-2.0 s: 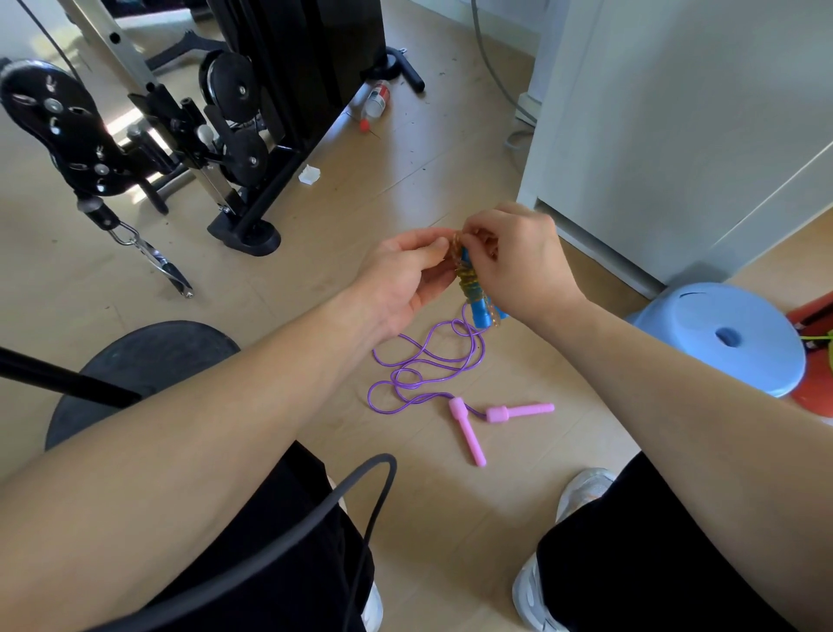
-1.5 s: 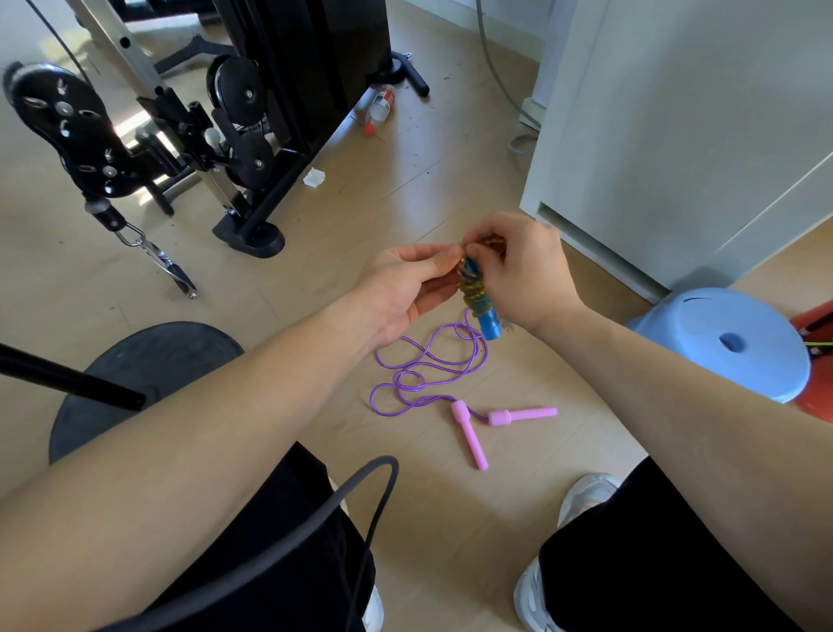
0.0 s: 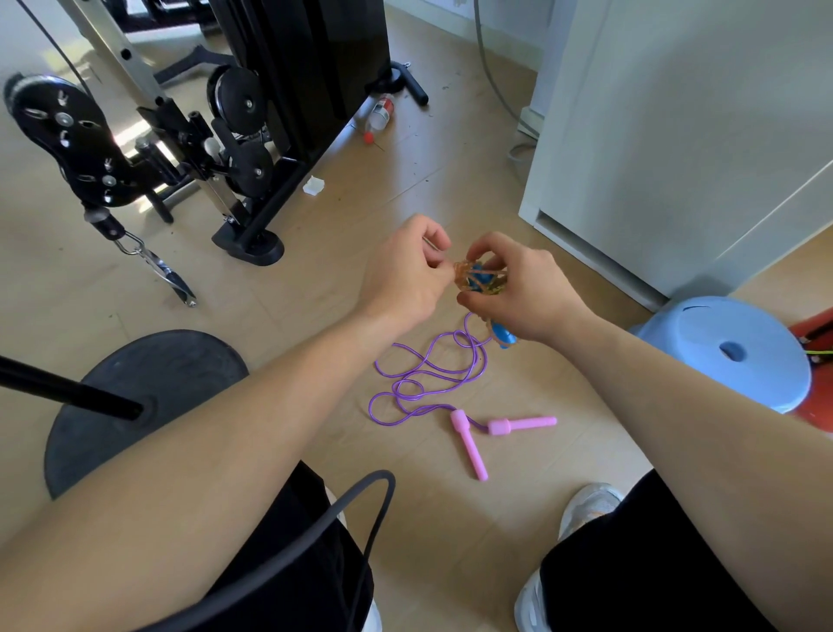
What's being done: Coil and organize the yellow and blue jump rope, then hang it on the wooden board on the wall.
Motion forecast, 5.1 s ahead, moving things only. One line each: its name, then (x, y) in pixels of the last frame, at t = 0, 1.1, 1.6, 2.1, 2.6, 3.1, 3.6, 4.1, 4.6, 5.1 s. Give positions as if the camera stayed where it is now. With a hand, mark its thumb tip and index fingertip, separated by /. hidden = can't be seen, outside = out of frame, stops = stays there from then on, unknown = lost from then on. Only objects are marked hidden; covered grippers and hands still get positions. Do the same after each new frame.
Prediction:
yellow and blue jump rope: (484, 283) (481, 308) (488, 374) (489, 382) (475, 377) (487, 350) (481, 333) (468, 257) outside hidden
left hand: (445, 264)/(445, 250) (422, 258)/(427, 269) (407, 250)/(410, 253) (427, 243)/(433, 255) (402, 232)/(410, 237) (446, 219)/(452, 236) (452, 205)/(453, 224) (452, 160)/(454, 167) outside unknown
right hand: (462, 296)/(470, 263) (474, 319)/(461, 300) (452, 313)/(470, 330) (455, 336)/(455, 345) (451, 325)/(469, 344) (456, 318)/(459, 318) (468, 312)/(479, 303) (466, 228)/(469, 229) outside unknown

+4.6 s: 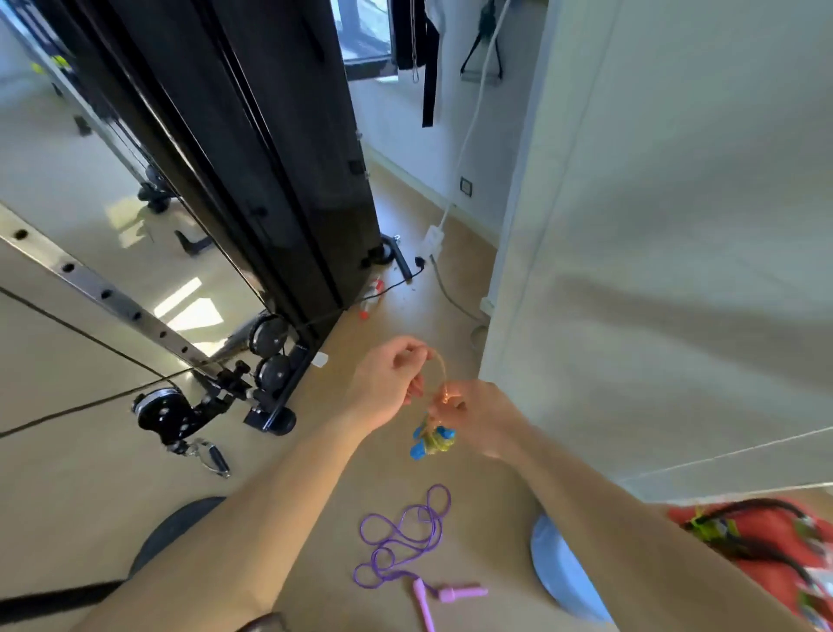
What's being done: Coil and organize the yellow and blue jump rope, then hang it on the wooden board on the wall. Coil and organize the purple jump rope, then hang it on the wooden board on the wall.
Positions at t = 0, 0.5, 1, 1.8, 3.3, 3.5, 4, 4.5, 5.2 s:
yellow and blue jump rope: (435, 438) (482, 273) (394, 35) outside outside outside outside outside hidden
left hand: (423, 351)/(433, 357) (452, 110)/(465, 121) outside outside outside outside outside (362, 61)/(362, 79) (344, 450)/(342, 458)
right hand: (431, 406)/(434, 416) (479, 188)/(508, 218) outside outside outside outside outside (403, 66)/(408, 48) (393, 446)/(406, 428)

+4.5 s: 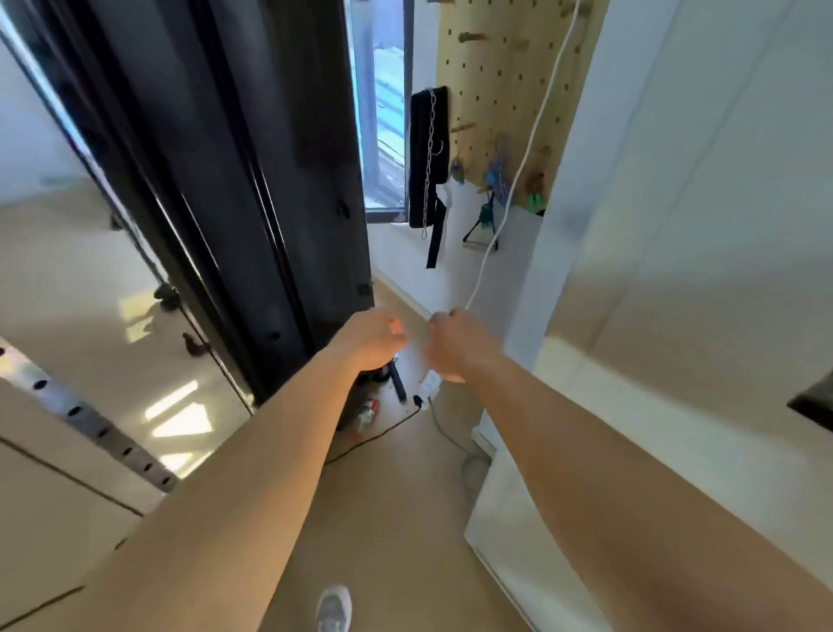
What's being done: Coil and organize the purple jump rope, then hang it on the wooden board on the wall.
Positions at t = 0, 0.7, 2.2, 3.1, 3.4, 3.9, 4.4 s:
left hand: (400, 337)/(398, 344) outside outside outside outside outside outside
right hand: (431, 345)/(434, 321) outside/(400, 629) outside outside outside outside outside

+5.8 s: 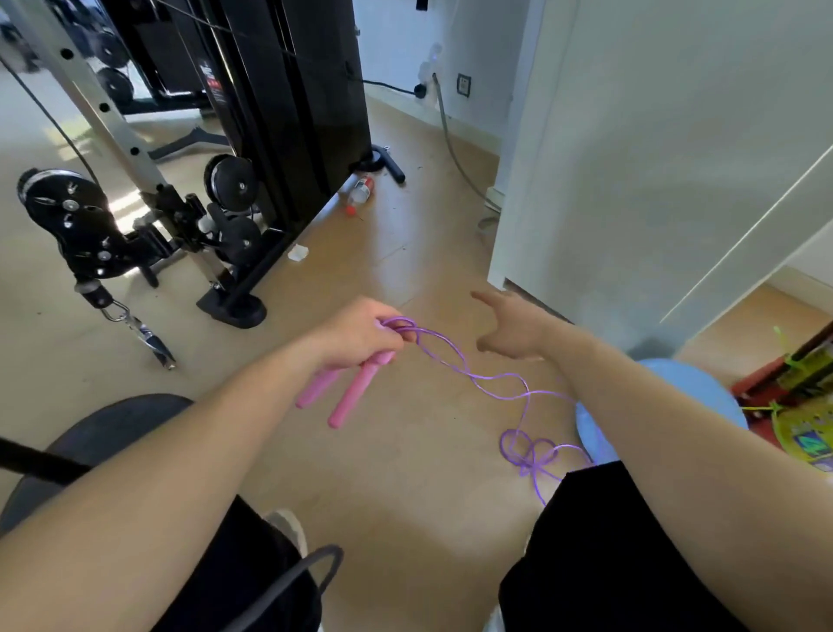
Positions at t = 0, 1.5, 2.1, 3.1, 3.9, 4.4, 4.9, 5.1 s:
purple jump rope with pink handles: (419, 345) (434, 376) (435, 379) (424, 339) (407, 377) (420, 372) (410, 352) (408, 348)
left hand: (393, 343)/(408, 342) (438, 367)/(446, 391) (438, 375)/(453, 378) (403, 292)/(423, 276) (409, 316)/(418, 285) (430, 319)/(426, 292) (404, 306)/(413, 271) (405, 305)/(414, 268)
right hand: (484, 346)/(474, 295) (437, 347)/(461, 326) (439, 322)/(448, 316) (420, 326)/(415, 345) (404, 353)/(413, 362) (390, 342)/(444, 353) (415, 367)/(429, 327) (399, 364)/(421, 297)

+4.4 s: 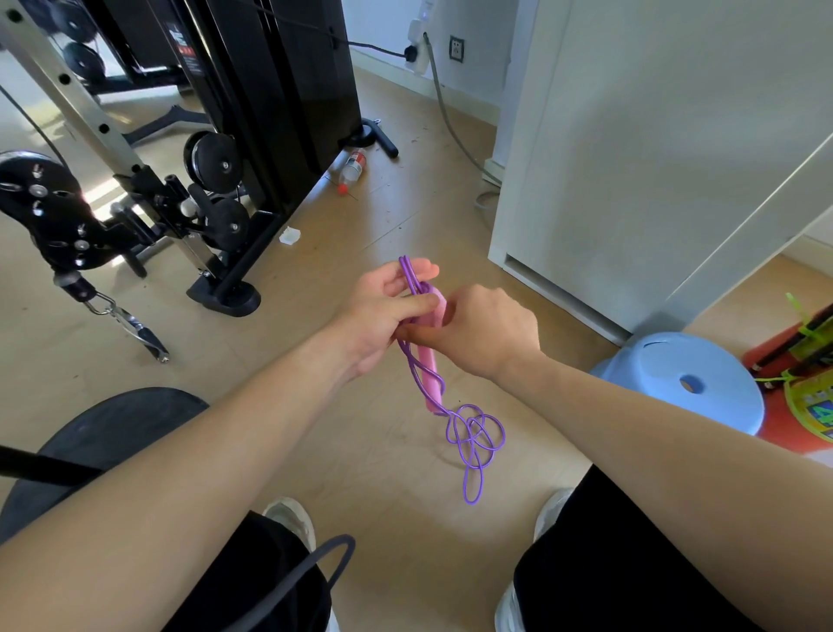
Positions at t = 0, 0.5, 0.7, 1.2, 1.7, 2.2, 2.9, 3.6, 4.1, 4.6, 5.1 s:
purple jump rope with pink handles: (427, 358) (415, 337) (413, 332) (412, 320) (420, 323) (424, 314) (419, 324) (427, 334) (434, 346) (439, 335) (434, 332)
left hand: (436, 301)/(430, 271) (407, 287)/(415, 249) (409, 286)/(416, 245) (405, 292)/(416, 249) (407, 299)/(423, 257) (406, 295)/(437, 256) (405, 276)/(423, 249) (434, 277)/(453, 272) (442, 287)/(459, 298) (426, 280)/(436, 287) (421, 291)/(429, 284)
right hand: (394, 327)/(452, 336) (421, 353)/(435, 309) (405, 350)/(425, 276) (425, 331)/(434, 292) (429, 343)/(443, 313) (443, 335)/(454, 312) (447, 296)/(427, 319) (434, 343)/(443, 348) (446, 292)/(447, 298) (442, 290)/(451, 301) (455, 303)/(457, 282)

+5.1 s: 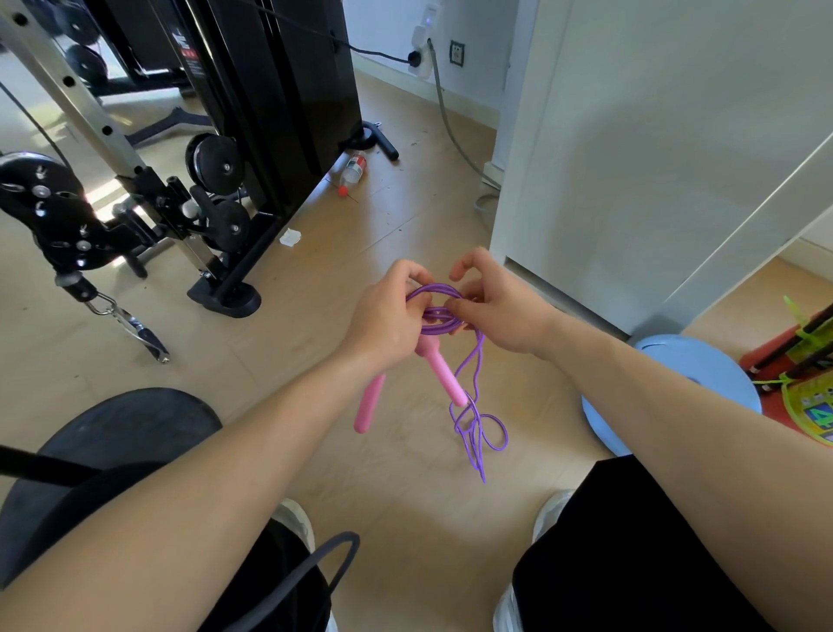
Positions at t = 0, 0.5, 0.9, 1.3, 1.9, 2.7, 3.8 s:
purple jump rope with pink handles: (433, 332) (417, 324) (424, 337) (430, 349) (425, 344) (418, 329) (414, 315)
left hand: (420, 292)/(429, 285) (408, 281)/(409, 273) (428, 319)/(435, 297) (434, 333)/(429, 329) (442, 340)/(442, 315) (418, 317)/(420, 287) (382, 284)/(383, 278)
right hand: (454, 304)/(456, 283) (443, 303)/(421, 292) (443, 300)/(445, 305) (435, 314)/(440, 314) (430, 310)/(442, 312) (415, 374)/(435, 341) (405, 359)/(423, 340)

